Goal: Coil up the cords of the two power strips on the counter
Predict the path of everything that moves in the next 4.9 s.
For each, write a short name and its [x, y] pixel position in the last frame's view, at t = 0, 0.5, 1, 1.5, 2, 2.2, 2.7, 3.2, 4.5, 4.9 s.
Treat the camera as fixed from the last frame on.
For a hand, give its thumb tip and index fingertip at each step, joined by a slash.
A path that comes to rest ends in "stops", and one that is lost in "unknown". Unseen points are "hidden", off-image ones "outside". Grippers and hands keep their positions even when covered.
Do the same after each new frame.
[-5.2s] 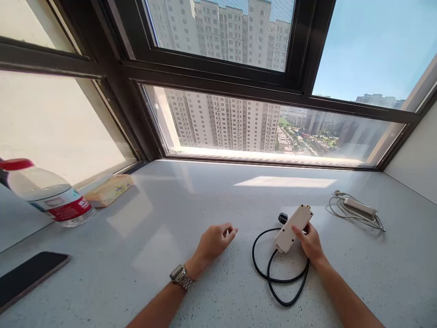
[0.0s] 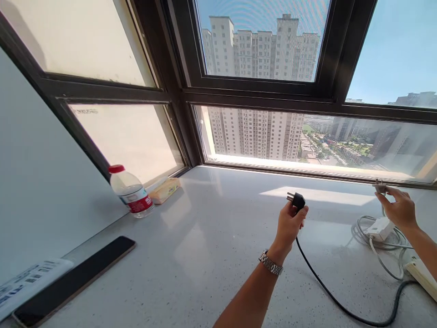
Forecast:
beige power strip with black cord: [421, 273] outside outside [414, 287] [423, 265] [415, 263] [411, 258] [411, 257] [380, 264] [375, 261]
white power strip with gray cord: [381, 229] [334, 251] [325, 248] [359, 236] [354, 219] [352, 219] [357, 215] [357, 215] [374, 217] [377, 218]
left hand: [309, 205]/[307, 209] [293, 194]/[296, 194] [290, 191]/[280, 202] [237, 187]/[219, 200] [200, 187]/[188, 206] [202, 186]/[190, 199] [237, 179]/[234, 202] [206, 181]/[206, 198] [332, 237]/[321, 230] [339, 242]/[327, 238]
right hand: [378, 194]/[378, 192] [296, 194]/[284, 193] [277, 250]/[273, 248] [352, 247]/[346, 249] [387, 233]/[393, 229] [382, 238]/[397, 238] [280, 253]/[279, 230] [321, 224]/[330, 232] [335, 219]/[324, 203] [342, 221]/[321, 198]

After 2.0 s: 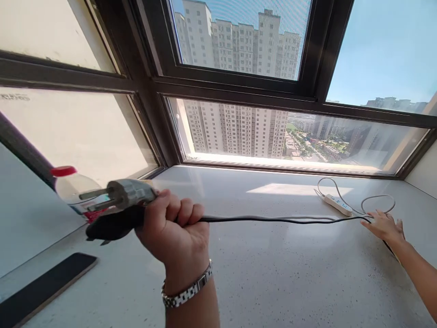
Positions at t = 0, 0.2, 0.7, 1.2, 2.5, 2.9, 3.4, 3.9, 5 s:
beige power strip with black cord: [389, 242] [383, 242] [381, 236] [380, 237] [357, 245] [353, 244] [321, 274] [338, 268] [284, 257]
left hand: [180, 187]/[166, 208] [183, 186]/[168, 201] [222, 177]/[220, 202] [186, 181]/[187, 199] [317, 227]/[307, 222] [323, 230]/[313, 228] [260, 180]/[252, 199] [219, 172]/[218, 197] [244, 182]/[239, 197]
right hand: [361, 220]/[366, 216] [357, 225]/[369, 224] [269, 249]/[267, 226] [306, 217]/[314, 224] [319, 210]/[309, 196] [325, 212]/[306, 192] [282, 231]/[276, 239] [301, 223]/[312, 224] [326, 236]/[348, 251]

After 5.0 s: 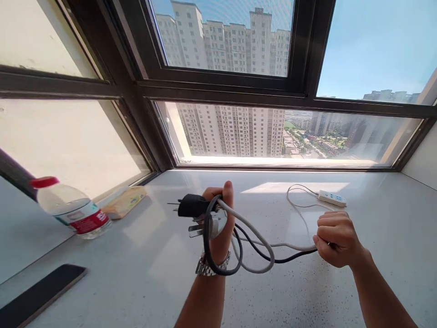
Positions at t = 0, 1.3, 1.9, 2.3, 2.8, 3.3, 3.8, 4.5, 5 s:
beige power strip with black cord: [273, 258] [283, 234] [215, 216] [228, 214] [241, 211] [244, 240] [306, 275] [286, 246] [272, 234]
white power strip with gray cord: [332, 199] [335, 198] [329, 199] [349, 240] [395, 276] [307, 262] [326, 263] [293, 258] [289, 257]
left hand: [230, 184]/[226, 199] [267, 200]/[263, 211] [133, 204]/[131, 217] unknown
right hand: [317, 234]/[340, 248] [308, 197]/[300, 190] [299, 216]/[309, 223] [326, 206]/[325, 206] [312, 215]/[330, 233] [321, 253]/[328, 264] [302, 227]/[301, 218] [310, 236]/[286, 213] [285, 236]/[283, 231]

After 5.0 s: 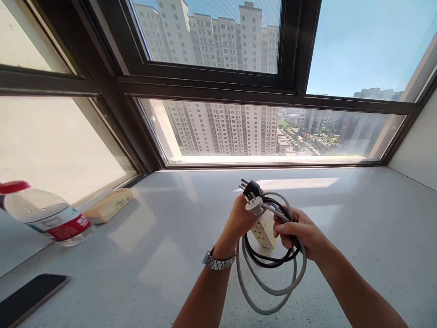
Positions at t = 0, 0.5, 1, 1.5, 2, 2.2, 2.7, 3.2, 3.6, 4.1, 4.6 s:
beige power strip with black cord: [264, 230] [279, 244] [261, 233] [261, 232] [263, 233] [258, 234] [260, 234] [278, 247] [281, 242] [279, 236] [285, 234]
white power strip with gray cord: [280, 251] [286, 255] [270, 238] [271, 235] [274, 234] [277, 239] [281, 235] [292, 263] [312, 280] [298, 248] [300, 236]
left hand: [268, 205]/[265, 203] [281, 203]/[273, 208] [253, 189]/[260, 185] [251, 183]/[259, 187] [256, 183]/[248, 190] [263, 197]/[259, 192] [245, 181]/[249, 180] [288, 215]/[281, 240] [330, 299]/[307, 290] [307, 240]/[299, 253] [270, 205]/[289, 214]
right hand: [276, 230]/[275, 226] [289, 209]/[290, 205] [290, 202]/[288, 212] [305, 198]/[292, 210] [295, 210]/[289, 214] [296, 216]/[294, 216] [299, 217]/[300, 217] [306, 277]/[320, 273] [331, 319]/[299, 234] [298, 217]/[297, 220] [307, 211]/[307, 219]

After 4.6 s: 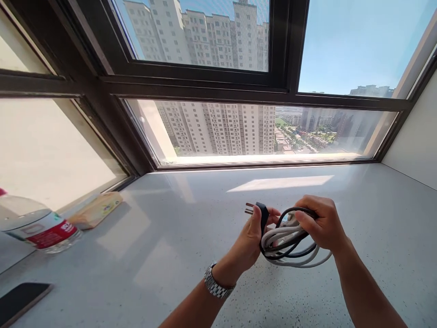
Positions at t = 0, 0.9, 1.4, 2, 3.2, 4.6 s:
beige power strip with black cord: [273, 235] [253, 222] [253, 221] [255, 222] [264, 228] [250, 222]
white power strip with gray cord: [288, 237] [281, 244] [289, 228] [297, 238] [278, 224] [277, 224]
left hand: [258, 207]/[280, 215] [275, 201]/[293, 228] [297, 232]/[293, 211] [301, 236]/[297, 234] [278, 205]/[272, 195] [244, 199]/[236, 196]
right hand: [295, 211]/[295, 220] [275, 219]/[269, 218] [290, 198]/[287, 211] [292, 204]/[294, 210] [284, 190]/[286, 200] [293, 219]/[295, 213]

